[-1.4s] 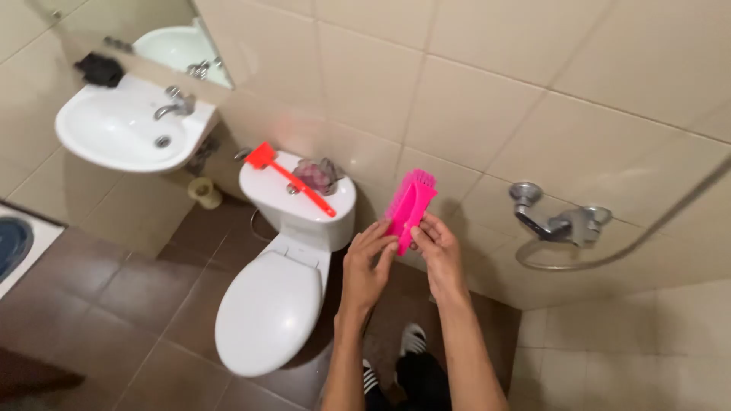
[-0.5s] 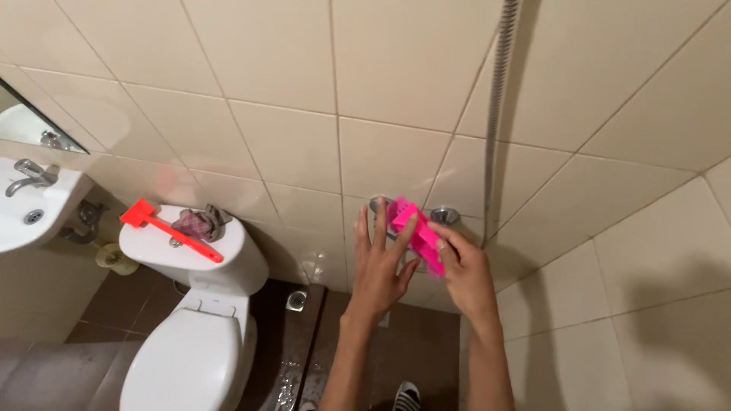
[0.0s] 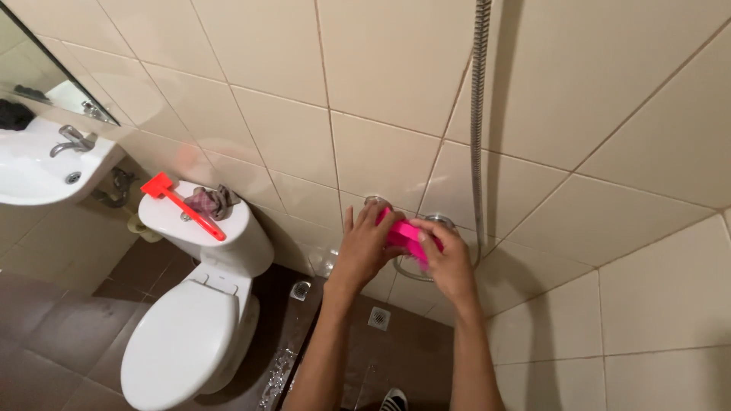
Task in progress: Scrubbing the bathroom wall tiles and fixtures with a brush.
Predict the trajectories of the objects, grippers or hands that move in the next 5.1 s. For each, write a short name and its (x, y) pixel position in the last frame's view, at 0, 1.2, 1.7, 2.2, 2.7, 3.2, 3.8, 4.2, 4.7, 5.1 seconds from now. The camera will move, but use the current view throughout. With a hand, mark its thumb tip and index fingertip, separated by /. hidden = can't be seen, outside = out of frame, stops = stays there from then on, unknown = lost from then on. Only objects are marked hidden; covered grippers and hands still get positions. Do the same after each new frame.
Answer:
pink scrub brush: (408, 237) (389, 216) (397, 215) (395, 230) (392, 234) (404, 220) (395, 219) (383, 239) (396, 224) (402, 228)
left hand: (405, 253)/(398, 216) (387, 227)/(371, 199) (391, 225)/(375, 193) (389, 239)/(373, 208) (387, 244)/(371, 211) (397, 228)/(386, 197) (390, 227)/(377, 200) (381, 252)/(363, 220) (391, 233)/(378, 202) (395, 237)/(385, 203)
right hand: (419, 235)/(411, 223) (398, 230)/(398, 197) (403, 230)/(407, 197) (398, 244)/(403, 213) (399, 247)/(401, 217) (409, 236)/(415, 205) (403, 232)/(403, 200) (390, 256)/(386, 223) (404, 239)/(409, 206) (405, 243)/(414, 211)

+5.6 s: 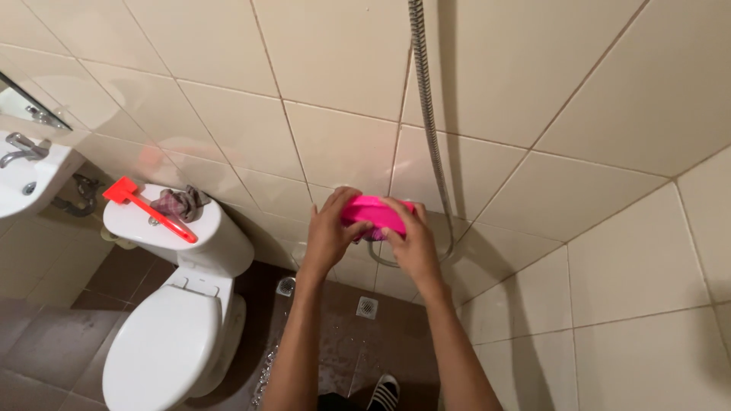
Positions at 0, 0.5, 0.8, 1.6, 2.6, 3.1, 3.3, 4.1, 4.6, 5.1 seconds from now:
pink scrub brush: (376, 215) (360, 200) (353, 222) (354, 214) (373, 205) (388, 222) (378, 209) (373, 211) (364, 212) (358, 200)
left hand: (371, 226)/(357, 194) (358, 211)/(343, 188) (354, 234)/(336, 209) (355, 226)/(335, 198) (371, 215)/(357, 185) (384, 232)/(374, 199) (371, 217)/(361, 188) (367, 220)/(355, 191) (360, 222)/(353, 194) (354, 211)/(350, 186)
right hand: (382, 231)/(384, 197) (371, 211)/(364, 181) (364, 236)/(356, 205) (364, 229)/(360, 197) (380, 219)/(388, 188) (394, 238)/(405, 207) (383, 223)/(390, 190) (376, 224)/(383, 192) (368, 224)/(375, 193) (359, 211)/(366, 182)

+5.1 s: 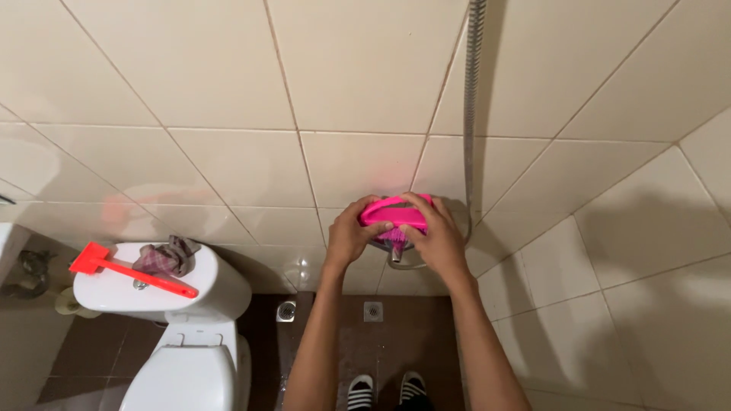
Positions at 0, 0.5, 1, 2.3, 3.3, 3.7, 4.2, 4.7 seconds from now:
pink scrub brush: (395, 215) (405, 225) (398, 211) (409, 213) (421, 216) (416, 226) (412, 225) (424, 220)
left hand: (391, 226)/(378, 200) (402, 237)/(383, 207) (397, 223)/(385, 206) (405, 223)/(388, 194) (416, 226)/(404, 193) (409, 237)/(396, 206) (409, 238)/(397, 209) (418, 232)/(415, 201)
right hand: (402, 227)/(405, 195) (412, 238)/(416, 207) (410, 224)/(405, 192) (416, 226)/(422, 196) (425, 230)/(439, 201) (421, 243)/(431, 213) (425, 238)/(426, 206) (431, 237)/(435, 200)

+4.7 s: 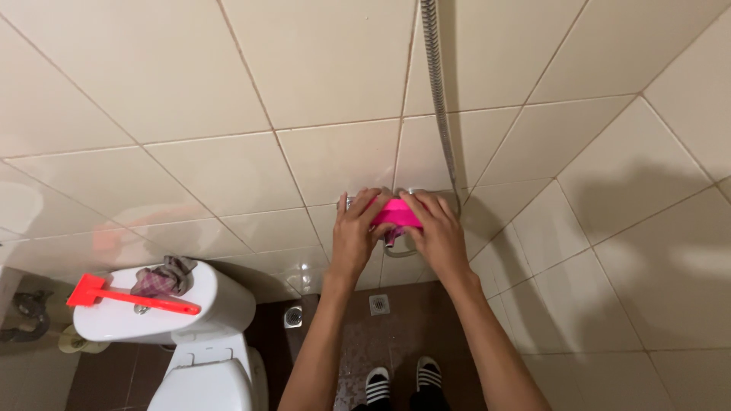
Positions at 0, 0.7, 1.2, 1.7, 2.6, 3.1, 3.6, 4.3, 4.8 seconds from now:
pink scrub brush: (396, 213) (370, 220) (372, 214) (412, 212) (419, 230) (419, 226) (423, 222) (423, 228) (428, 240)
left hand: (393, 225)/(385, 195) (368, 231)/(354, 206) (370, 229)/(366, 203) (387, 231)/(391, 206) (402, 254)/(391, 233) (395, 256)/(396, 236) (394, 255)/(396, 237) (372, 250)/(374, 233) (417, 240)/(412, 220)
right hand: (407, 229)/(404, 192) (389, 226)/(366, 200) (384, 224)/(379, 206) (420, 231)/(427, 226) (424, 249)/(426, 210) (422, 250)/(424, 212) (428, 244)/(430, 206) (431, 254)/(430, 213) (428, 257)/(433, 211)

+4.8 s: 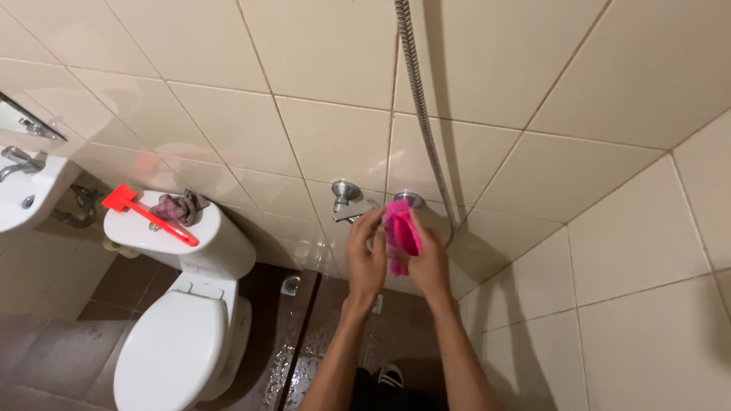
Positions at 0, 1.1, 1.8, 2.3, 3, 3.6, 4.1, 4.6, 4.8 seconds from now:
pink scrub brush: (401, 235) (444, 191) (428, 185) (434, 191) (430, 202) (429, 202) (411, 165) (412, 193) (404, 165)
metal shower hose: (424, 123) (405, 105) (398, 104) (393, 103) (385, 105) (386, 105) (383, 102) (376, 106) (380, 98)
left hand: (381, 228)/(383, 208) (401, 197)/(431, 191) (392, 198)/(426, 189) (384, 196)/(419, 184) (378, 191)/(415, 179) (370, 186)/(403, 166) (365, 185)/(401, 163) (352, 179)/(393, 158) (358, 179)/(395, 161)
right hand: (396, 251)/(413, 210) (440, 215)/(459, 175) (426, 209)/(442, 173) (430, 214)/(448, 181) (426, 226)/(439, 193) (426, 225)/(444, 191) (411, 192)/(428, 152) (411, 216)/(427, 182) (404, 191)/(418, 152)

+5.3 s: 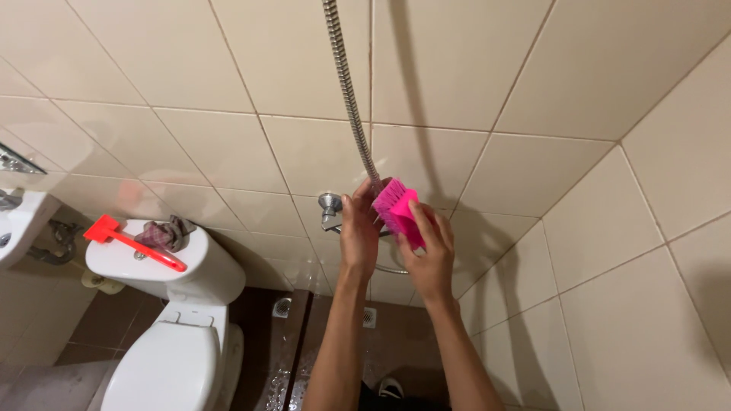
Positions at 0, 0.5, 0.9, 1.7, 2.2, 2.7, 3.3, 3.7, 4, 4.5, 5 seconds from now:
pink scrub brush: (400, 212) (384, 187) (394, 201) (388, 185) (410, 223) (429, 240) (430, 251) (430, 242) (430, 244) (431, 245) (436, 254)
metal shower hose: (356, 126) (351, 123) (351, 122) (359, 126) (368, 133) (378, 135) (373, 147) stops
left hand: (342, 196)/(374, 176) (333, 202)/(370, 181) (334, 202)/(369, 181) (342, 208)/(376, 188) (348, 207)/(382, 188) (374, 215)/(400, 203) (380, 229)/(405, 218) (380, 230)/(414, 222) stops
right hand: (401, 234)/(413, 201) (385, 213)/(393, 178) (395, 224)/(402, 192) (391, 208)/(399, 171) (406, 240)/(423, 211) (421, 251)/(449, 221) (429, 255)/(452, 232) (424, 249)/(452, 222) (423, 254)/(451, 225) (426, 253)/(454, 226) (432, 260)/(455, 234)

